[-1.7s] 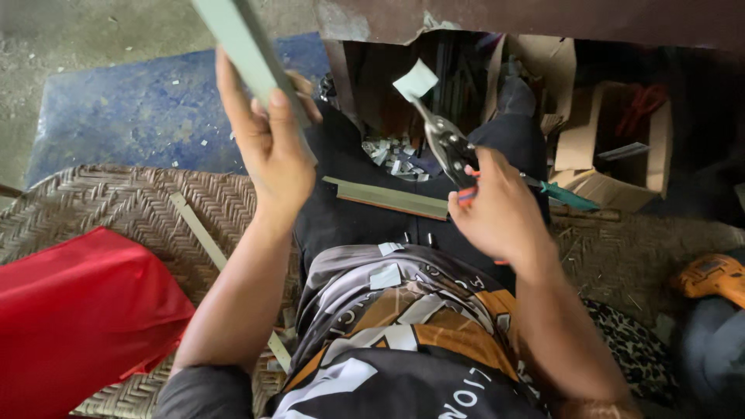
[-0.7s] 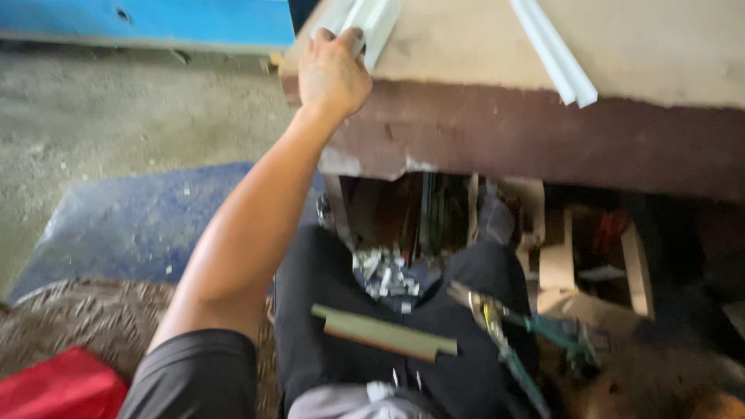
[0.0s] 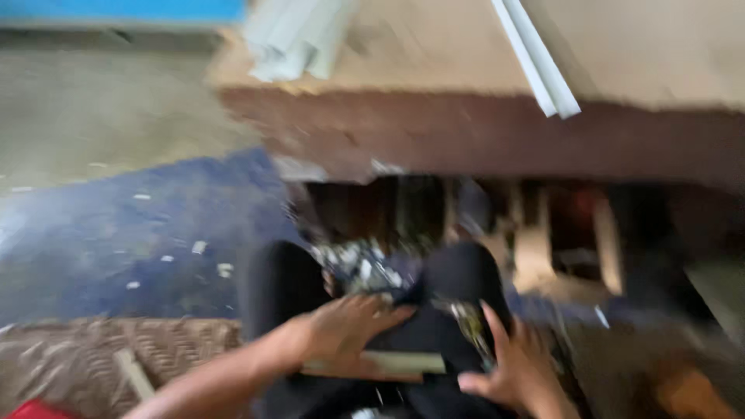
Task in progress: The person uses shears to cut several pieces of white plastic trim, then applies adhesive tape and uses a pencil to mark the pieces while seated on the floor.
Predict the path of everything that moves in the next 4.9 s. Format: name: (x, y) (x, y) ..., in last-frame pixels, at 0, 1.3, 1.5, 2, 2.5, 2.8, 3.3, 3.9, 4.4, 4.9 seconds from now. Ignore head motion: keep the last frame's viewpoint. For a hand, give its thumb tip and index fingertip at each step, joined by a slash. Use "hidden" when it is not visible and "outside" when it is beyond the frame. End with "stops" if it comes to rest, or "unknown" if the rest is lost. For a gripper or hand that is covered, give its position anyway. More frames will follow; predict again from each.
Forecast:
green-handled tin snips: (480, 334) (599, 367) stops
orange and olive notched template strip: (378, 365) (590, 320) (568, 345) stops
left hand: (381, 371)/(407, 308) (650, 348)/(628, 302) (529, 385)/(528, 380) (418, 395)/(430, 376) (377, 412)/(389, 390) (347, 415)/(363, 394) (338, 399)/(344, 375) (365, 300)/(356, 273) (359, 325)/(354, 304) (353, 331)/(345, 306)
right hand: (464, 384)/(483, 303) (589, 374)/(658, 375) (581, 379)/(648, 378) (568, 368)/(635, 366) (565, 373)/(628, 352) (472, 374)/(466, 363) (379, 412)/(380, 403) outside (336, 369)/(334, 362) (447, 85)/(474, 55)

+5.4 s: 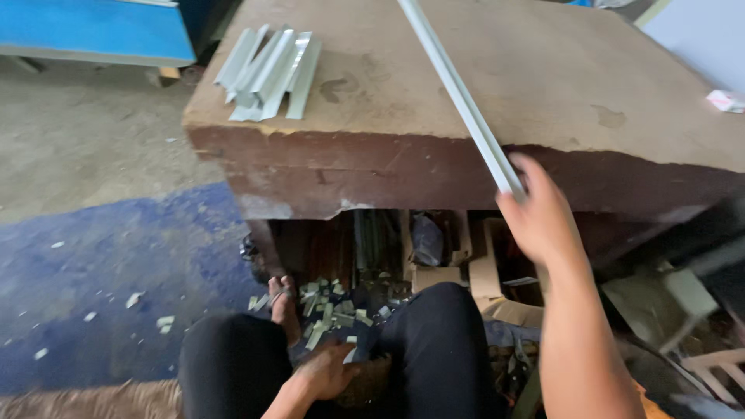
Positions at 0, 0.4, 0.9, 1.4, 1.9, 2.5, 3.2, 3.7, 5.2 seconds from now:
orange and olive notched template strip: (527, 393) (527, 393) (527, 393) (586, 396) hidden hidden hidden outside outside
long white trim piece: (460, 95) (323, 332) outside outside outside outside outside outside outside
left hand: (357, 373)/(352, 348) outside outside/(422, 407) outside/(426, 409) outside outside outside outside outside
right hand: (499, 197)/(519, 159) (485, 418)/(500, 359) outside/(532, 382) (566, 396)/(581, 405) (451, 350)/(465, 339) (390, 403)/(395, 388) (443, 397)/(436, 386) outside/(470, 414) outside

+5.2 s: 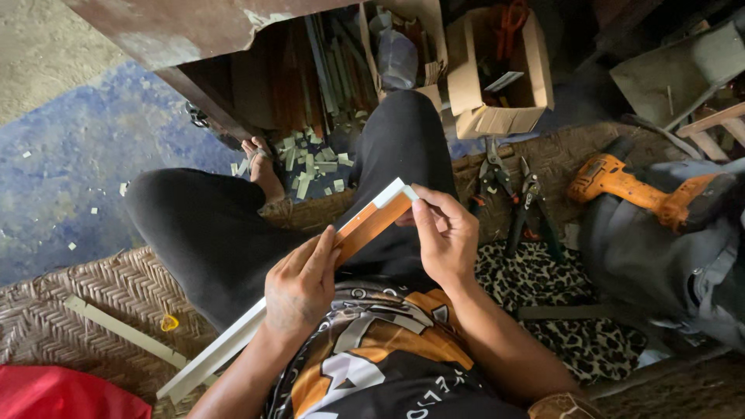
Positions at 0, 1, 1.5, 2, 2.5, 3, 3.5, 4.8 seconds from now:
orange and olive notched template strip: (363, 233) (345, 230) (330, 232) (354, 247) (349, 236) stops
long white trim piece: (285, 291) (229, 276) (237, 278) (247, 274) (229, 272) stops
left hand: (336, 251)/(331, 227) (343, 224)/(347, 210) (326, 230)/(327, 217) (332, 248)/(339, 237) (349, 235)/(351, 222) stops
right hand: (418, 205)/(412, 188) (417, 208)/(418, 198) (499, 208)/(499, 201) (457, 230)/(464, 231) (412, 210)/(410, 204) (404, 216)/(401, 208) (407, 222)/(404, 216) (403, 212)/(400, 206)

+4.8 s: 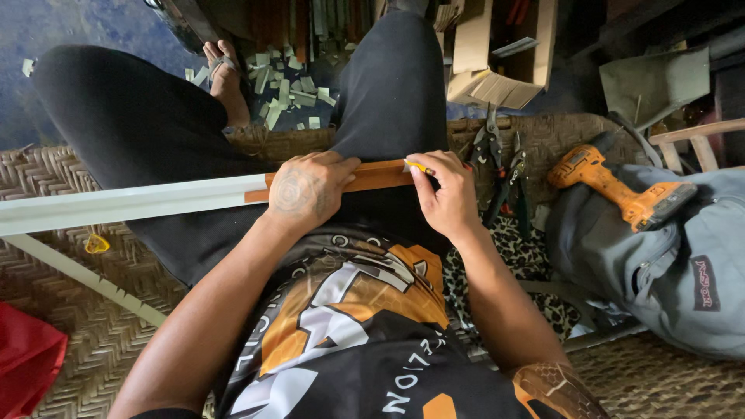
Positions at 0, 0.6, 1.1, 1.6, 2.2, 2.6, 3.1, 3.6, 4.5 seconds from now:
orange and olive notched template strip: (349, 179) (333, 180) (346, 178) (346, 179) (344, 180) (343, 182) (350, 177) (350, 176) (343, 179)
long white trim piece: (198, 196) (197, 188) (195, 180) (199, 182) (195, 184) (194, 187) (201, 182) (195, 181) (190, 184)
short yellow pencil: (420, 168) (300, 156) (237, 179) (233, 170) (248, 157) (252, 140) (232, 185) (233, 175) (234, 156)
left hand: (351, 177)/(355, 164) (356, 181)/(361, 172) (358, 169)/(357, 151) (360, 173)/(362, 152) (351, 177)/(357, 166) (348, 182)/(348, 184) (360, 169)/(362, 150) (360, 167)/(366, 146) (350, 174)/(355, 160)
right hand: (414, 167)/(411, 160) (300, 156)/(299, 146) (236, 190)/(234, 178) (230, 179)/(233, 169) (244, 163)/(249, 157) (245, 143)/(252, 143) (234, 196)/(228, 187) (236, 189)/(226, 186) (232, 163)/(231, 155)

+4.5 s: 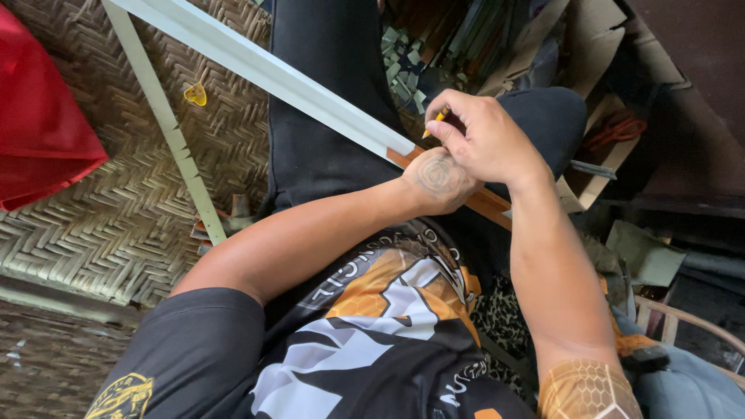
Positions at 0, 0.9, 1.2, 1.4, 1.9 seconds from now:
short yellow pencil: (435, 122) (413, 127) (404, 134) stops
right hand: (430, 126)/(431, 119) (411, 132)/(409, 126) (396, 143)/(394, 133) (395, 141)/(394, 130) (393, 146)/(393, 136)

